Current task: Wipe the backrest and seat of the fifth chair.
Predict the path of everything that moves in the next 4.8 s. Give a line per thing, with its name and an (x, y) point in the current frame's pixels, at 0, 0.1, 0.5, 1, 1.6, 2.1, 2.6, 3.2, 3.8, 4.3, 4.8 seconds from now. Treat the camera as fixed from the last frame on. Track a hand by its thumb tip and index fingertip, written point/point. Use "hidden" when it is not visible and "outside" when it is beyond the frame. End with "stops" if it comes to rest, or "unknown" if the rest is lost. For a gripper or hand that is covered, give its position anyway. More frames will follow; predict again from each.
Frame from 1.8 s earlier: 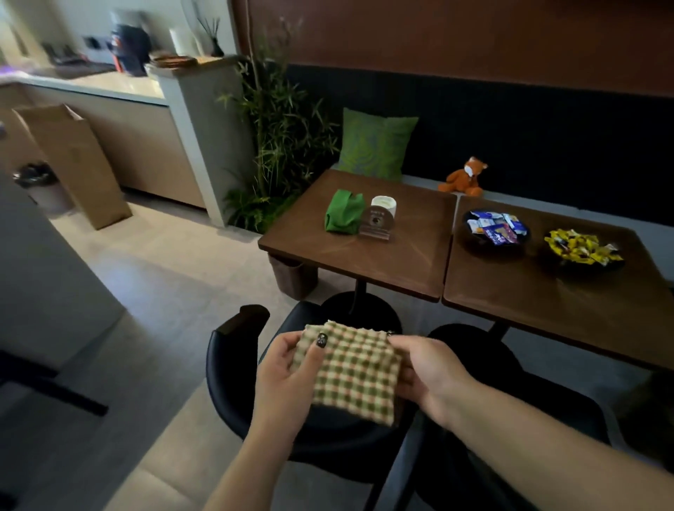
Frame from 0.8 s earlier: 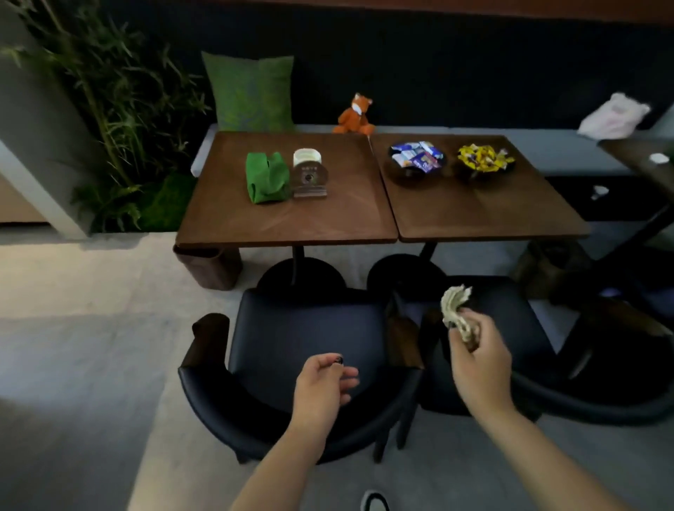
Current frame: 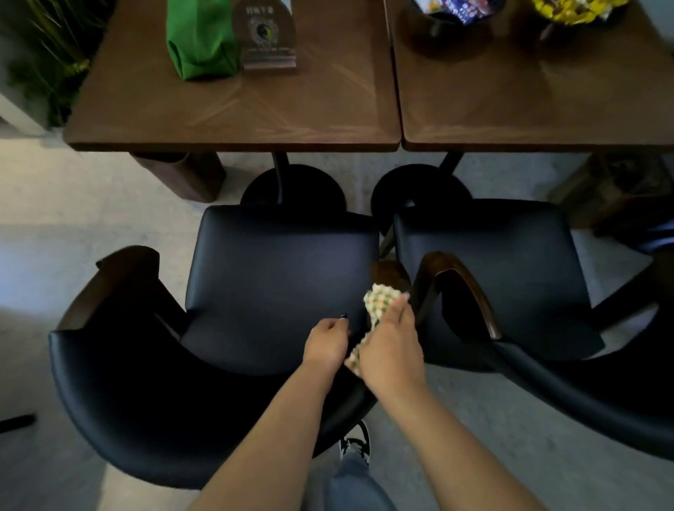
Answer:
green and cream checkered cloth: (377, 311) (376, 299) (361, 295) (369, 318) (409, 277) (394, 286) (368, 314) (325, 347) (315, 338) (289, 379) (315, 340)
left hand: (343, 319)/(351, 328) (349, 322)/(355, 328) (357, 331)/(364, 340) (347, 334)/(353, 337) (355, 317)/(353, 325) (353, 318)/(353, 328) (339, 339)/(350, 345) (275, 398)/(277, 390) (256, 401)/(241, 428) (255, 400)/(242, 424) (210, 433)/(225, 403)
right hand: (367, 330)/(409, 287) (370, 318)/(406, 277) (359, 318)/(367, 281) (355, 300)/(373, 304) (400, 263)/(387, 271) (394, 277)/(382, 287) (357, 325)/(355, 309) (327, 343)/(339, 340) (314, 330)/(332, 336) (290, 377)/(305, 382) (308, 334)/(319, 336)

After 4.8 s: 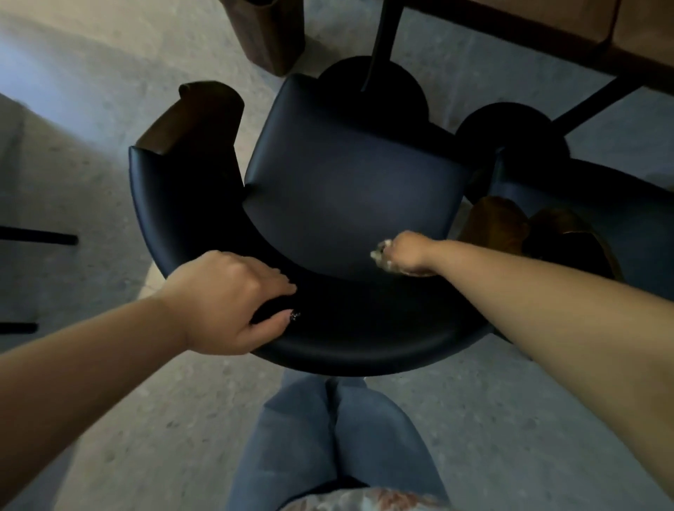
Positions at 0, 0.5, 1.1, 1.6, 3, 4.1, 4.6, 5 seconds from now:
green and cream checkered cloth: (384, 258) (324, 302) (316, 263) (291, 315) (278, 230) (254, 200) (165, 166) (238, 175)
left hand: (293, 312)/(300, 288) (285, 302)/(284, 296) (197, 229)/(122, 211) (196, 229)/(133, 209) (177, 171)/(174, 172) (169, 106)/(167, 143) (131, 84)/(194, 125) (169, 108)/(190, 132)
right hand: (382, 249)/(389, 255) (326, 302)/(341, 320) (323, 258)/(328, 269) (284, 324)/(281, 327) (285, 224)/(286, 242) (250, 201)/(251, 217) (146, 171)/(149, 160) (241, 172)/(239, 183)

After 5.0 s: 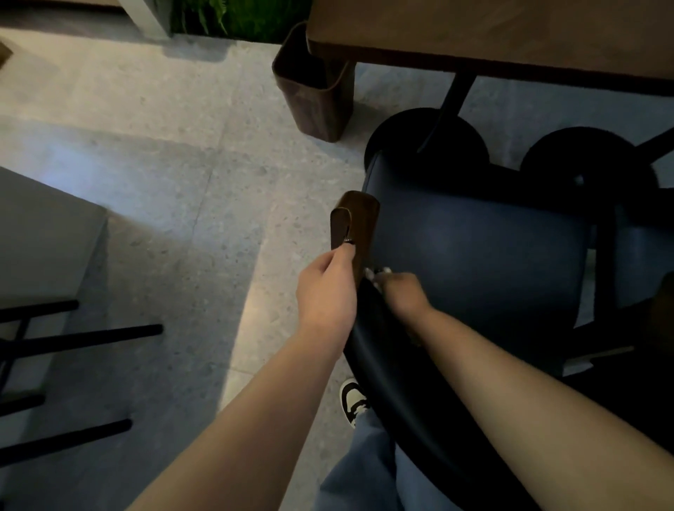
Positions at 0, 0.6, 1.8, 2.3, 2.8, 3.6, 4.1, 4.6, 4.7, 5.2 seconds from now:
green and cream checkered cloth: (375, 276) (356, 240) (332, 197) (341, 206) (334, 266) (362, 364) (339, 359) (390, 458) (419, 480) outside
left hand: (350, 244)/(366, 262) (306, 233)/(356, 241) (287, 250)/(308, 245) (269, 292)/(292, 277) (249, 323)/(288, 311) (247, 313)/(301, 301) (317, 280)/(363, 291) (348, 309)/(377, 322) (391, 400)/(394, 373) outside/(614, 503)
right hand: (380, 275)/(374, 283) (331, 256)/(309, 227) (334, 192)/(330, 199) (327, 267)/(333, 260) (311, 302)/(325, 294) (328, 416)/(332, 387) (348, 374)/(346, 343) (412, 475)/(393, 443) (442, 495)/(429, 471) outside

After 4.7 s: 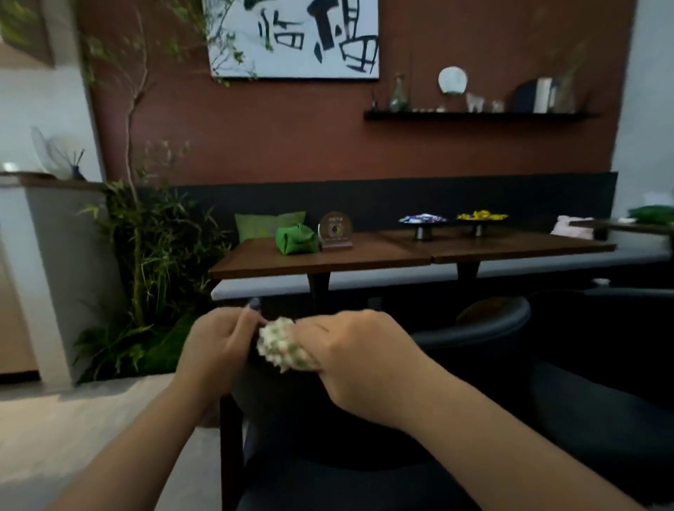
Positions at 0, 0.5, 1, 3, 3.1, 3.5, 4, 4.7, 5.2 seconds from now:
green and cream checkered cloth: (283, 345) (485, 331) (617, 312) (532, 342) (523, 336) (498, 398) (480, 423) (395, 462) (369, 416)
left hand: (253, 305)/(265, 338) (504, 309)/(449, 351) (495, 327)/(499, 343) unknown
right hand: (307, 353)/(288, 329) (483, 332)/(469, 305) (613, 307)/(620, 290) (513, 355)/(529, 332) (510, 357)/(536, 336) (477, 406)/(495, 383) (456, 427)/(485, 415) (396, 491)/(368, 476) (361, 445)/(339, 421)

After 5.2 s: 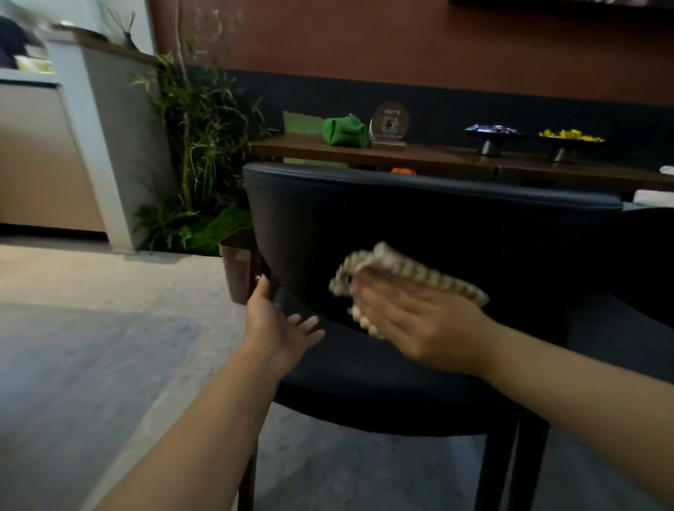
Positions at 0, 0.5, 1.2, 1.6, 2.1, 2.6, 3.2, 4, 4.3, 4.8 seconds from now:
green and cream checkered cloth: (395, 279) (362, 195) (322, 266) (288, 164) (280, 226) (285, 267) (256, 260) (312, 354) (382, 363) (526, 414)
left hand: (271, 274)/(287, 291) (272, 291)/(327, 290) (268, 299)/(328, 295) (267, 298)/(327, 295) (263, 303)/(326, 295) (258, 301)/(325, 297) (247, 324)/(299, 322) (260, 355)/(244, 357) (282, 365)/(262, 364) (283, 365)/(260, 362)
right hand: (380, 303)/(363, 279) (342, 233)/(326, 204) (307, 291)/(300, 268) (274, 194)/(276, 171) (262, 256)/(261, 234) (255, 303)/(256, 277) (238, 283)/(232, 280) (320, 371)/(305, 351) (394, 380)/(379, 362) (524, 415)/(532, 410)

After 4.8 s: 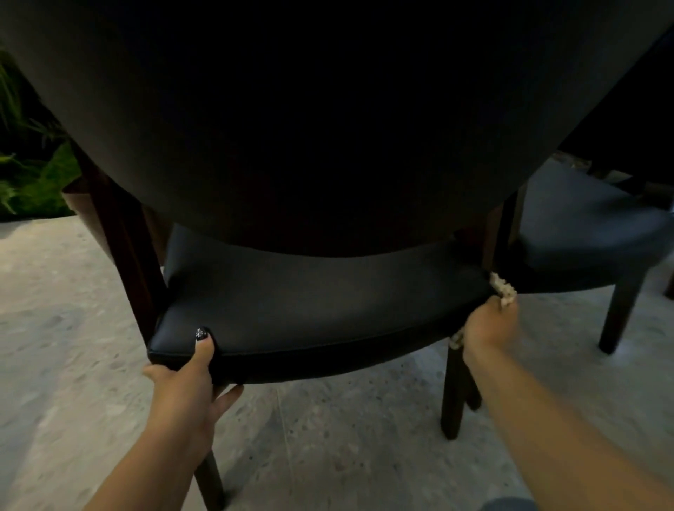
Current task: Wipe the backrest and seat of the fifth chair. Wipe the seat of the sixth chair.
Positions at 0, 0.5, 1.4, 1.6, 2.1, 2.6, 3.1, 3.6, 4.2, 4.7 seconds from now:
green and cream checkered cloth: (495, 298) (311, 341) (370, 343) (435, 318) (397, 343) (453, 258) (453, 252) (284, 290) (289, 326) (151, 272)
left hand: (207, 334)/(171, 340) (100, 342)/(163, 369) (224, 334)/(228, 344) (223, 336)/(225, 342) (224, 334)/(232, 343) (222, 335)/(213, 351) (220, 335)/(220, 350) (145, 329)/(210, 338) (85, 353)/(187, 376) (1, 353)/(112, 357)
right hand: (496, 301)/(498, 293) (305, 374)/(319, 322) (377, 381)/(348, 374) (437, 332)/(420, 311) (391, 344)/(424, 340) (435, 275)/(458, 237) (447, 265)/(457, 247) (282, 310)/(291, 267) (306, 346)/(284, 309) (141, 282)/(142, 271)

